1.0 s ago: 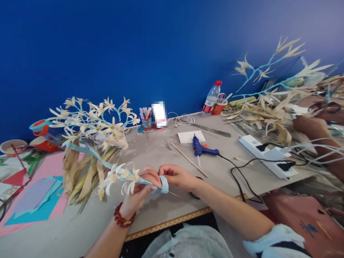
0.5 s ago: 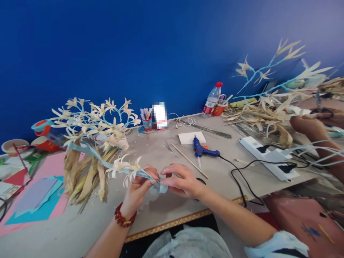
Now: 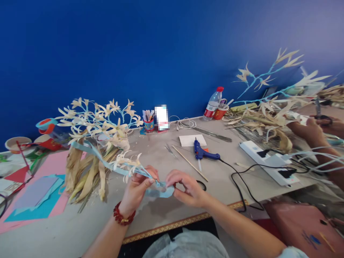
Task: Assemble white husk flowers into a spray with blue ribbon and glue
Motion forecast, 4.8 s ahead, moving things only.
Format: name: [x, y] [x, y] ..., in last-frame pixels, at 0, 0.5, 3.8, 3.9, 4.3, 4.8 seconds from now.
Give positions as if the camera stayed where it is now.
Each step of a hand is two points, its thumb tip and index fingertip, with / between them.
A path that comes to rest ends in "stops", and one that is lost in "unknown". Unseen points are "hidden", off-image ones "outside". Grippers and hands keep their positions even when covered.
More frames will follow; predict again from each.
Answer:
white husk flower sprig with blue stems: [132, 166] [116, 169] hidden hidden [95, 175] [96, 172]
light blue ribbon strip: [163, 192] [172, 191] [75, 229] [89, 218] [143, 193] [157, 193]
left hand: [154, 178]/[157, 182] [144, 177]/[148, 181] unknown
right hand: [173, 192]/[167, 187] [187, 191]/[178, 187] [113, 215]/[90, 220] [120, 211]/[101, 218] [166, 190]/[162, 164] [172, 206]/[164, 174]

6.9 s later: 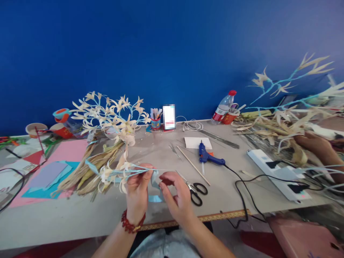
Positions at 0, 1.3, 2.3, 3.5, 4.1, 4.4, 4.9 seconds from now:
white husk flower sprig with blue stems: [121, 174] [121, 180] [128, 178] [126, 180] [128, 180] [125, 177] [127, 175]
left hand: [150, 171]/[151, 168] [150, 174]/[152, 172] [157, 178]/[159, 176] [155, 181]/[159, 180] [158, 183]/[160, 181] [153, 180]/[157, 179] [155, 179]/[157, 177]
right hand: [163, 186]/[161, 179] [160, 182]/[160, 187] [167, 177]/[164, 178] [170, 182]/[167, 179] [173, 183]/[172, 186] [187, 170]/[187, 172] [181, 166]/[178, 163]

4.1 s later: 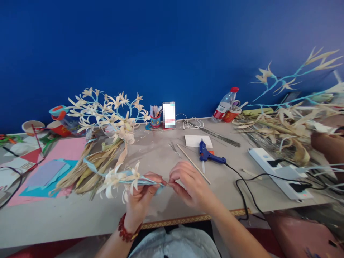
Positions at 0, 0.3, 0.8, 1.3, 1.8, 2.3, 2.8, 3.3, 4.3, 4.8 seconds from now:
white husk flower sprig with blue stems: [126, 180] [123, 176] [126, 174] [124, 172] [124, 173] [125, 172] stops
black-handled scissors: [192, 189] [192, 189] [192, 189] [192, 189] [192, 189] [192, 189] [192, 189] [193, 186] [178, 208] [177, 207]
left hand: [157, 183]/[160, 181] [152, 179]/[157, 178] [154, 178]/[157, 176] [153, 176]/[154, 176] [156, 178]/[156, 174] [154, 177]/[154, 175] [151, 175]/[152, 174] [155, 174]/[155, 172] stops
right hand: [173, 183]/[172, 186] [187, 169]/[188, 172] [181, 166]/[178, 162] [183, 169]/[176, 162] [167, 186]/[160, 188] [166, 188]/[160, 191] [208, 176]/[205, 175] [201, 193]/[201, 191] [183, 223]/[182, 214] [185, 227]/[181, 215]

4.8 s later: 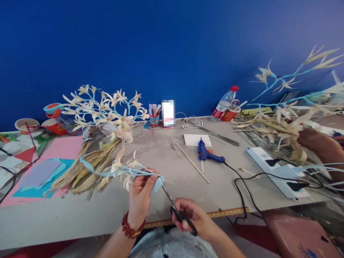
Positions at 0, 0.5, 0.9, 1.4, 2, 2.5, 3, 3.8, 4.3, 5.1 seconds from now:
light blue ribbon strip: [158, 184] [158, 186] [158, 186] [158, 186] [159, 186] [161, 190] stops
black-handled scissors: [176, 208] [176, 209] [175, 209] [175, 209] [174, 209] [174, 208] [172, 207] [171, 205] [170, 204] [168, 201]
right hand: [185, 228]/[180, 215] [186, 229]/[179, 218] [186, 234]/[178, 219] [184, 231]/[180, 223] [182, 232]/[177, 223] [184, 235]/[175, 219] [180, 230]/[172, 219] [176, 226]/[175, 220] [174, 226]/[177, 217] [173, 224]/[171, 215]

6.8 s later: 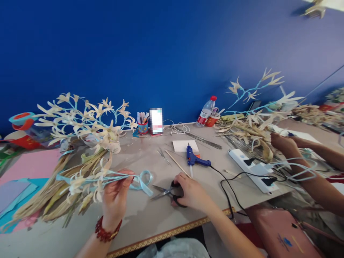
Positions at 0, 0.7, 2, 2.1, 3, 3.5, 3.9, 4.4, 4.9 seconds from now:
white husk flower sprig with blue stems: [94, 181] [96, 179] [105, 181] [105, 181] [104, 184] stops
light blue ribbon strip: [144, 181] [142, 176] stops
black-handled scissors: [169, 192] [161, 191] stops
blue hot glue gun: [193, 158] [193, 159] [175, 201] [171, 201] [167, 201] stops
left hand: [130, 177]/[130, 173] [131, 178]/[131, 174] [137, 178]/[138, 176] stops
right hand: [174, 203]/[175, 186] [199, 165]/[195, 156] [176, 209]/[170, 199] [173, 207]/[168, 198] [171, 208]/[167, 202] [170, 209]/[167, 205] stops

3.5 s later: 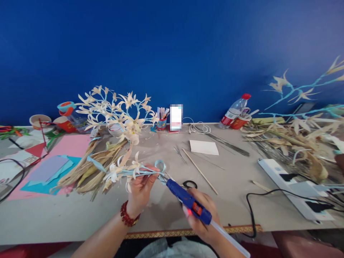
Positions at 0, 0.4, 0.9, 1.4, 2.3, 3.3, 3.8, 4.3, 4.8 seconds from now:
white husk flower sprig with blue stems: [126, 171] [126, 170] [125, 171] [125, 170] [124, 170] [120, 168] [117, 168] [119, 166] [123, 170]
blue hot glue gun: [189, 201] [189, 201] [190, 202] [190, 201] [190, 204] [193, 197] [219, 164] stops
left hand: [157, 174]/[158, 171] [157, 173]/[158, 171] [157, 173]/[157, 171] [156, 173]/[157, 171] [155, 172]/[156, 171] [151, 171]/[152, 168] [149, 170]/[149, 166] [151, 169]/[152, 167] [154, 173]/[155, 170]
right hand: [188, 209]/[185, 205] [188, 208]/[186, 204] [190, 209]/[188, 205] [189, 209]/[188, 205] [188, 210]/[187, 206] [194, 205]/[191, 198] [223, 169]/[224, 163] [194, 190]/[194, 191] [164, 181]/[163, 180]

